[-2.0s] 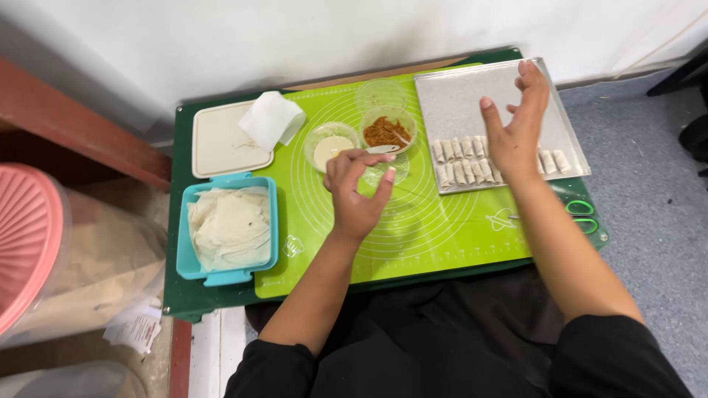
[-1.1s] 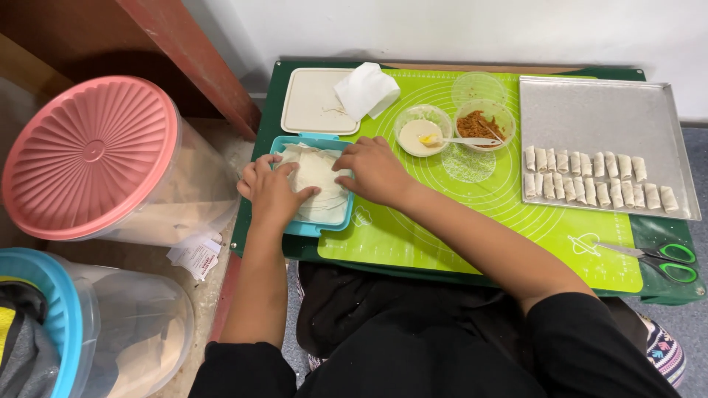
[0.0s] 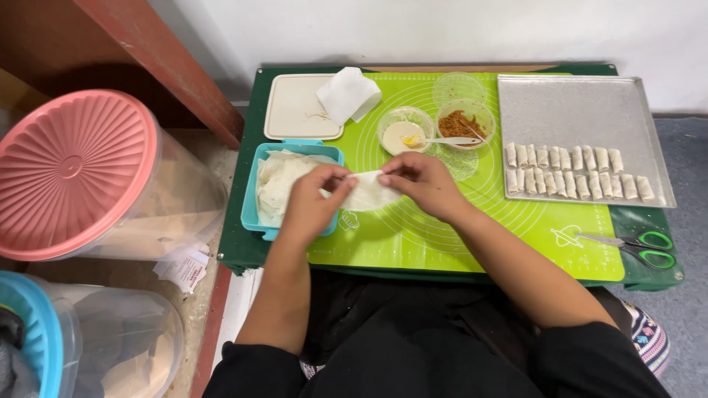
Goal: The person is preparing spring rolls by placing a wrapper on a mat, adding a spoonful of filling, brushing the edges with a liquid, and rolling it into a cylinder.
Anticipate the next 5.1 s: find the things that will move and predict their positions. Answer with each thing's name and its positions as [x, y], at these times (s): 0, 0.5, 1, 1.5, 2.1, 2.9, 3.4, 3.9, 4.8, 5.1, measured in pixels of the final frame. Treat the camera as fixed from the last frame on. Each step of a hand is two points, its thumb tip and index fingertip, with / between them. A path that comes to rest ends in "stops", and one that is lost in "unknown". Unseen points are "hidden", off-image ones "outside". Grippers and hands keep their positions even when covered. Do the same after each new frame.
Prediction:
triangular spring roll wrapper: [368, 191] [443, 205] stops
pastry brush with yellow bristles: [440, 140] [440, 140] [440, 140] [441, 128] [432, 104] stops
small clear plastic spoon: [473, 130] [473, 130] [473, 130] [477, 132] [477, 130] [480, 123] [480, 124] [466, 117] [465, 123] [480, 113]
left hand: [355, 184]/[354, 176] [434, 196]/[427, 195] [433, 155]/[431, 135] [440, 130]/[439, 127] [434, 113]/[430, 113] [455, 151]/[452, 157] [464, 145]/[465, 158] [460, 140]/[466, 151] [456, 143]/[467, 153] [456, 144]/[465, 155]
right hand: [380, 180]/[379, 171] [460, 198]/[461, 196] [494, 164]/[500, 150] [488, 141]/[488, 132] [488, 126]/[496, 129] [487, 122]/[490, 120] [486, 125]/[495, 127] [485, 113]/[478, 110] [489, 115]/[480, 115] [498, 106]/[493, 104]

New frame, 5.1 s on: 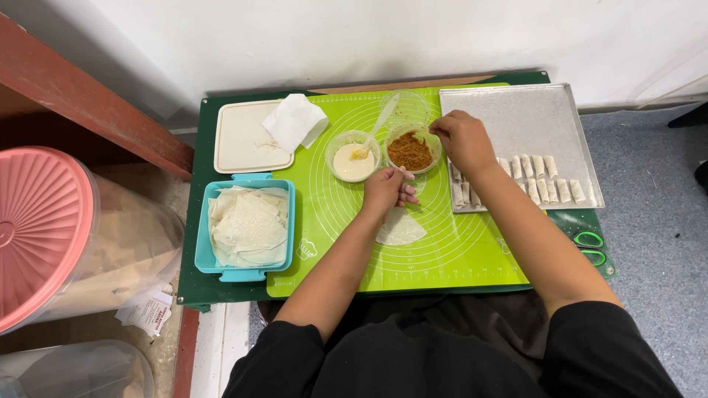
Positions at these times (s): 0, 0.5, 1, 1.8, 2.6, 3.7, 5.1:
triangular spring roll wrapper: [399, 228] [399, 228] [399, 228] [397, 229] [392, 214] stops
small clear plastic spoon: [424, 133] [427, 143] [424, 149] [431, 151] [430, 155] [405, 211] [404, 214]
left hand: [401, 169]/[411, 178] [399, 169]/[408, 180] [399, 169]/[407, 179] [385, 220]/[376, 220] [375, 208]/[371, 210] [375, 205]/[373, 206] [371, 231]/[363, 226]
right hand: [436, 130]/[432, 128] [437, 142]/[436, 139] [433, 150]/[434, 145] [441, 155]/[444, 150] [443, 156]/[446, 153] [418, 216]/[419, 210] [419, 216]/[418, 212]

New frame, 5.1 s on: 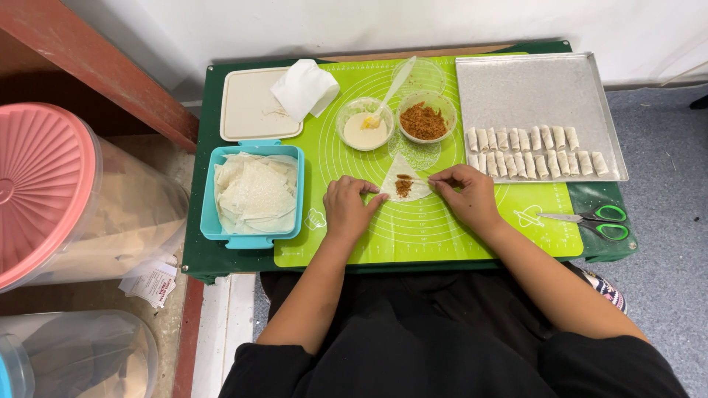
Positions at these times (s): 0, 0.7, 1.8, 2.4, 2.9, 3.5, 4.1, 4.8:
small clear plastic spoon: [418, 180] [446, 124] [410, 174] [409, 180] [410, 180] [409, 174] [415, 172] [406, 182]
right hand: [434, 182]/[433, 178] [456, 133]/[462, 132] [421, 164]/[422, 157] [412, 167]/[412, 163] [415, 167]/[415, 162] [413, 162]/[412, 157] [421, 159]/[419, 156] [416, 180]/[412, 180]

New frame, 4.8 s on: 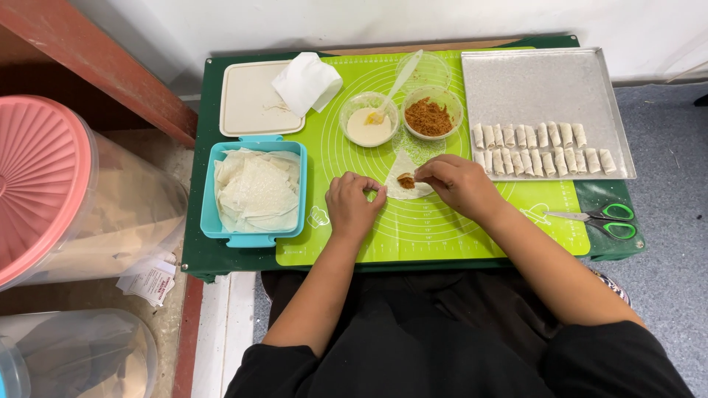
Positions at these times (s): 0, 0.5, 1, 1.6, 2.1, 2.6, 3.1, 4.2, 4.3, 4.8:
pastry brush with yellow bristles: [394, 91] [394, 91] [394, 91] [394, 91] [394, 91] [390, 111] [420, 125] [436, 116] stops
small clear plastic spoon: [413, 179] [414, 184] [417, 185] [443, 124] hidden hidden hidden [449, 116] stops
left hand: [384, 190]/[376, 193] [383, 191]/[377, 193] [383, 190]/[376, 193] [385, 191]/[375, 192] [363, 155]/[335, 142] [360, 141]/[343, 132] [354, 139]/[340, 124] stops
right hand: [423, 178]/[419, 177] [426, 186]/[422, 188] [427, 189]/[424, 189] [459, 127]/[458, 129] [429, 80]/[446, 59] [386, 97]/[390, 105] [430, 115]/[429, 121] [476, 95]/[458, 104] [476, 97]/[459, 105] [477, 105]/[463, 112]

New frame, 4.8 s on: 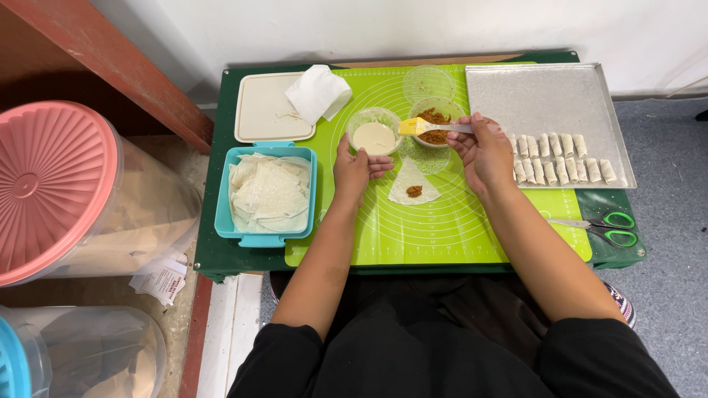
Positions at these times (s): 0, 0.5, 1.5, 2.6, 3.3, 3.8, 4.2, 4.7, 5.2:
pastry brush with yellow bristles: [442, 127] [451, 146] [446, 155] [446, 155] [448, 150] [443, 162] [451, 151] [398, 134] [406, 138]
left hand: [362, 150]/[350, 134] [383, 175]/[356, 162] [391, 189]/[367, 169] [392, 190]/[368, 170] [392, 190]/[367, 171] [391, 189]/[368, 172] [391, 189]/[368, 171] [391, 189]/[367, 171] [389, 196]/[376, 185]
right hand: [479, 115]/[466, 121] [482, 134]/[472, 139] [468, 143]/[461, 149] [466, 146]/[459, 151] [471, 145]/[462, 148] [464, 152]/[456, 157] [480, 144]/[469, 149] [405, 139]/[408, 113] [444, 178]/[448, 173]

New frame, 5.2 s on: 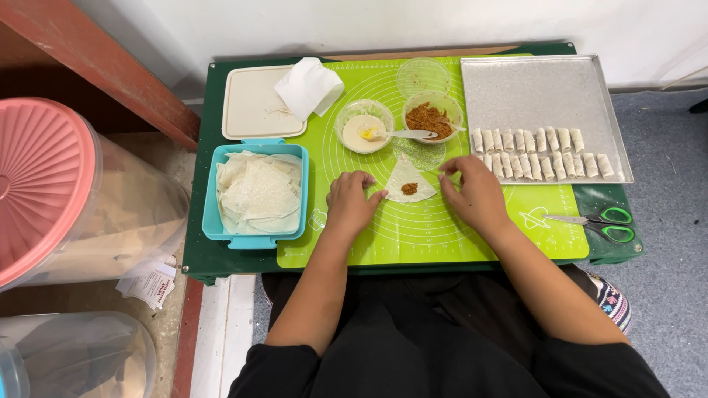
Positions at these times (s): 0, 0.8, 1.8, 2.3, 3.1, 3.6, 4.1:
left hand: [383, 195]/[369, 184] [385, 197]/[377, 196] stops
right hand: [439, 177]/[443, 171] [434, 196]/[441, 196] [431, 190]/[437, 189] [433, 197]/[439, 195] [418, 190]/[423, 186] [414, 199]/[411, 195] [416, 201]/[410, 198]

